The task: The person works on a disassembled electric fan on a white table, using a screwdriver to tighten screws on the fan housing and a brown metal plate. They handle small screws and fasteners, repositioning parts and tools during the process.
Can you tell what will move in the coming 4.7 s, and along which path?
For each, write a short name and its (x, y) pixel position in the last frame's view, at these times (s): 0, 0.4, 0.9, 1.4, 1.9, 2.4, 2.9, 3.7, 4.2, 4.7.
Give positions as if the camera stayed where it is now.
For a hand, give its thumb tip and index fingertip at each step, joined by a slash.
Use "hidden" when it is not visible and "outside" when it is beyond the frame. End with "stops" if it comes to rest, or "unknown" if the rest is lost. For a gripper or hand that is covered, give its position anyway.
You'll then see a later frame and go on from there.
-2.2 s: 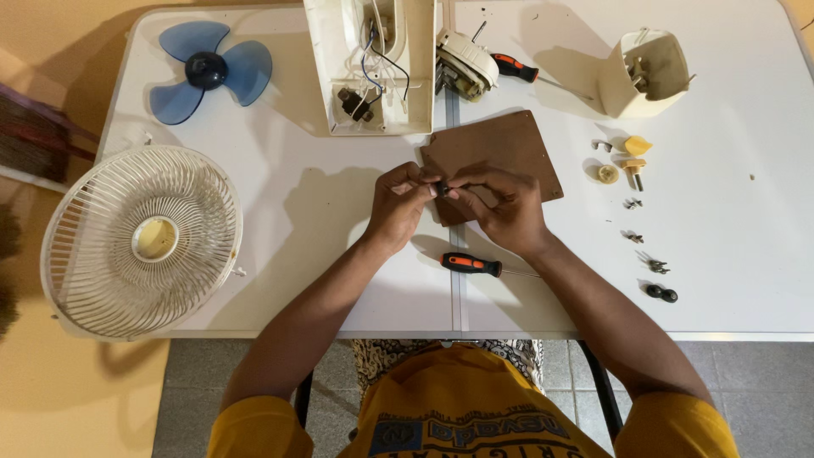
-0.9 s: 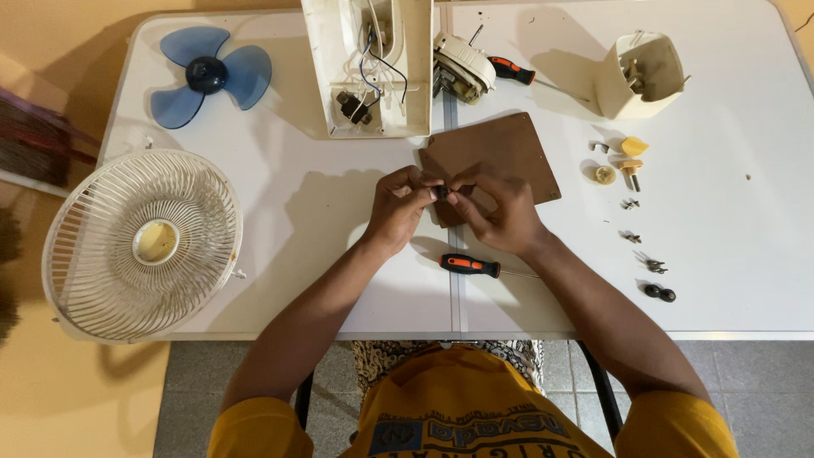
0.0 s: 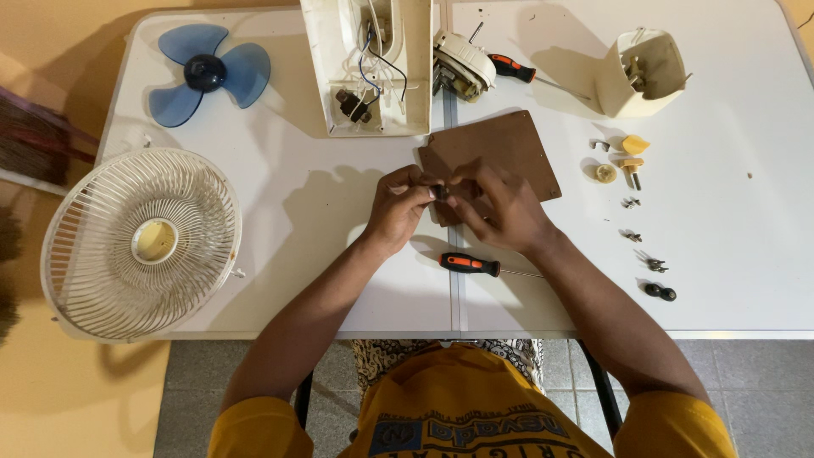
black rubber foot: (439, 192) (440, 194) (441, 194) (441, 194) (515, 183) (733, 282) (677, 306) (675, 297) (665, 307) (665, 307)
left hand: (429, 192)/(425, 193) (431, 193)/(428, 194) (432, 193)/(433, 191) (434, 194)/(437, 191) (508, 188)/(507, 179) (683, 295)/(688, 266) (675, 292)/(677, 274) (686, 304)/(675, 281) (682, 304)/(677, 275) (631, 248)/(630, 221)
right hand: (455, 200)/(459, 180) (457, 198)/(456, 186) (458, 201)/(460, 182) (456, 199)/(459, 182) (530, 198)/(531, 179) (750, 290)/(757, 267) (706, 315)/(708, 301) (704, 307)/(712, 287) (708, 309)/(716, 286) (671, 257)/(681, 232)

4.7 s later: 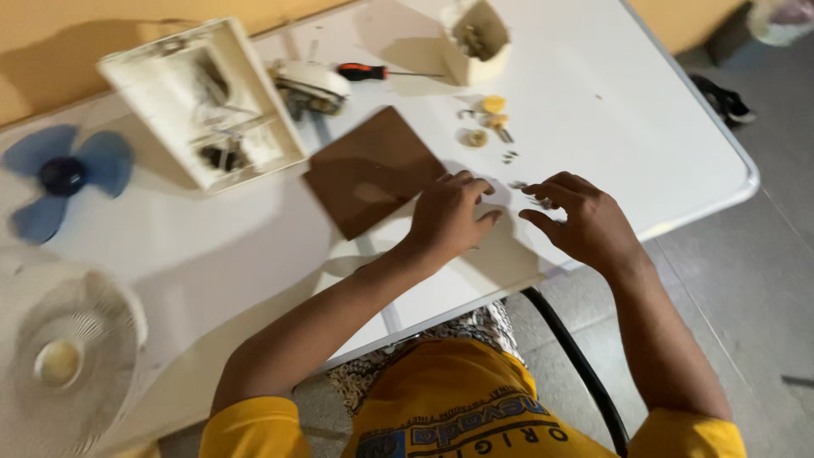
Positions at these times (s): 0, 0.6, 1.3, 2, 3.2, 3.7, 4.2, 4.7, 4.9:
brown metal plate: (375, 170) (362, 174) (377, 183) (357, 129) (626, 176) (639, 180) (648, 173) stops
left hand: (496, 216)/(486, 192) (222, 198)/(204, 195) (326, 214)/(292, 199) (276, 167)/(262, 147) (600, 122)/(606, 126) (611, 178)/(616, 149) (601, 178)/(615, 155) (420, 169)/(426, 156) (271, 177)/(267, 169)
right hand: (526, 213)/(526, 188) (380, 224)/(362, 196) (401, 206)/(392, 155) (406, 147)/(398, 120) (701, 236)/(701, 227) (685, 240)/(695, 223) (678, 229)/(699, 209) (469, 227)/(467, 207) (397, 283)/(389, 254)

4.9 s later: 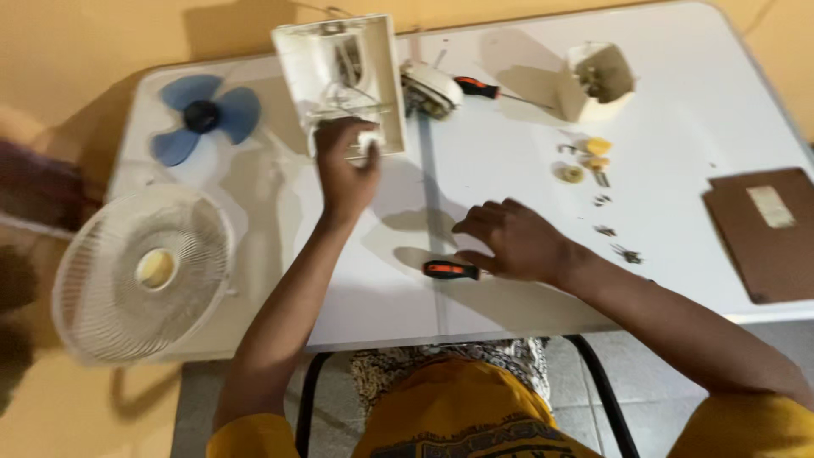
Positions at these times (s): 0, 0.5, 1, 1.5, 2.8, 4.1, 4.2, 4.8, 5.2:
black and orange screwdriver: (466, 270) (440, 260) (477, 190) (441, 185) (442, 185) (446, 188) (440, 184) (435, 185) (442, 190)
white fan base housing with wires: (343, 85) (338, 88) (355, 112) (347, 110) (350, 118) stops
left hand: (373, 142)/(374, 133) (310, 137)/(283, 109) (350, 179)/(323, 146) (360, 176)/(340, 136) (350, 180)/(345, 151) (357, 184)/(350, 153) stops
right hand: (460, 258)/(459, 232) (407, 274)/(416, 254) (455, 200)/(467, 172) (426, 188)/(421, 166) (429, 184)/(425, 168) (446, 182)/(447, 162) (431, 182)/(437, 157) (424, 182)/(433, 157) (444, 185)/(444, 160)

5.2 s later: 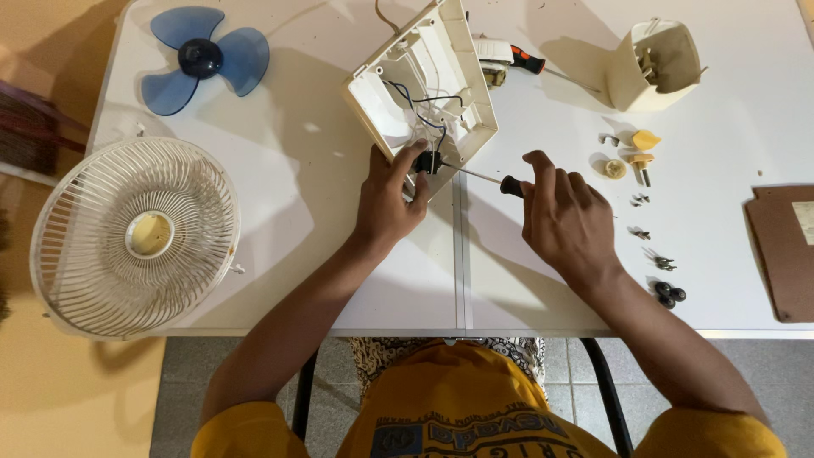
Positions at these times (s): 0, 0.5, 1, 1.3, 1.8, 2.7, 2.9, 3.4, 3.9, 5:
black and orange screwdriver: (506, 184) (505, 183) (502, 188) (507, 177) (503, 184) (506, 185) (501, 182) (478, 230) (465, 225) (465, 225)
left hand: (421, 176)/(422, 142) (420, 177)/(421, 141) (419, 178)/(420, 142) (420, 176)/(420, 141) (420, 179)/(421, 142) (420, 179)/(421, 142) (421, 178)/(422, 142) (412, 170)/(412, 121) (413, 172)/(410, 119) (436, 175)/(433, 159)
right hand: (531, 190)/(535, 161) (524, 194)/(522, 169) (523, 196)/(528, 171) (518, 201)/(535, 172) (510, 205)/(516, 174) (525, 193)/(512, 177) (534, 205)/(509, 181) (491, 236)/(481, 225) (454, 187)/(458, 180) (455, 171)/(453, 164)

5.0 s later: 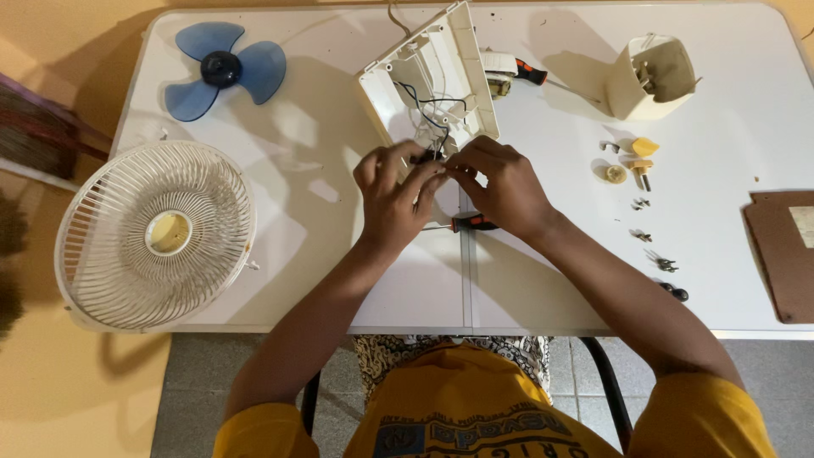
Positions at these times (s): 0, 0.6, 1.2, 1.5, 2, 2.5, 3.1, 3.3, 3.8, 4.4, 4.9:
black and orange screwdriver: (459, 224) (459, 224) (459, 224) (459, 224) (459, 224) (459, 224) (459, 224) (459, 224) (459, 224) (460, 228) (486, 218)
small metal screw: (444, 165) (556, 192) (711, 267) (713, 311) (700, 324) (702, 323) (699, 316) hidden hidden hidden hidden
left hand: (439, 175)/(436, 159) (549, 200)/(547, 196) (677, 291)/(679, 286) (688, 325)/(679, 319) (691, 326)/(676, 320) (687, 320)/(674, 316) (683, 319)/(667, 314) (682, 318)/(666, 312) (660, 290)/(651, 285) (434, 197)/(429, 164) (421, 180)/(411, 146)
right hand: (457, 172)/(455, 164) (567, 196)/(567, 189) (720, 273)/(717, 270) (722, 321)/(718, 311) (704, 331)/(701, 323) (711, 327)/(716, 323) (709, 319)/(719, 325) (717, 315)/(719, 318) (711, 285)/(711, 287) (477, 253)/(475, 207) (502, 228)/(492, 212)

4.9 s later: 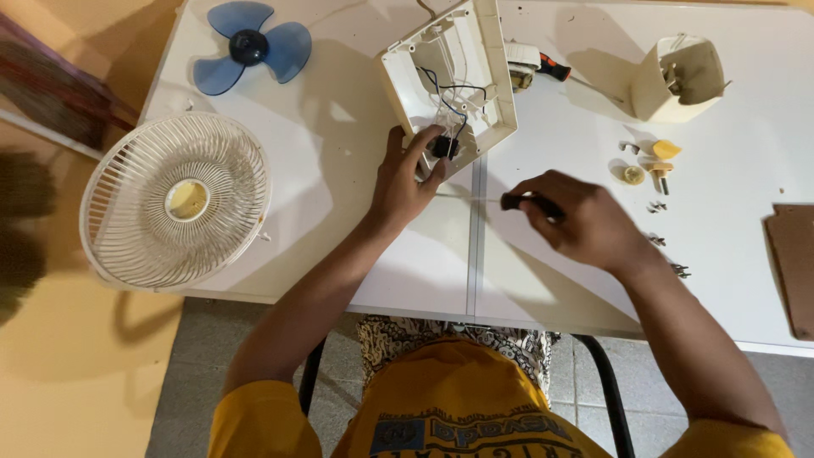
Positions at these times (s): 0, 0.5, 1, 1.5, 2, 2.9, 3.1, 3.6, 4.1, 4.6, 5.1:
black and orange screwdriver: (509, 201) (496, 167) (491, 170) (483, 172) (483, 172) (481, 175) (481, 177) (485, 172) (483, 164) (469, 169) (477, 161)
right hand: (524, 213)/(516, 195) (499, 179)/(503, 165) (492, 181)/(500, 169) (484, 179)/(503, 184) (471, 197)/(496, 163) (487, 185)/(497, 184) (507, 194)/(492, 181) (502, 184)/(494, 177) (483, 187)/(483, 152) (482, 201)/(462, 180) (496, 177)/(485, 155)

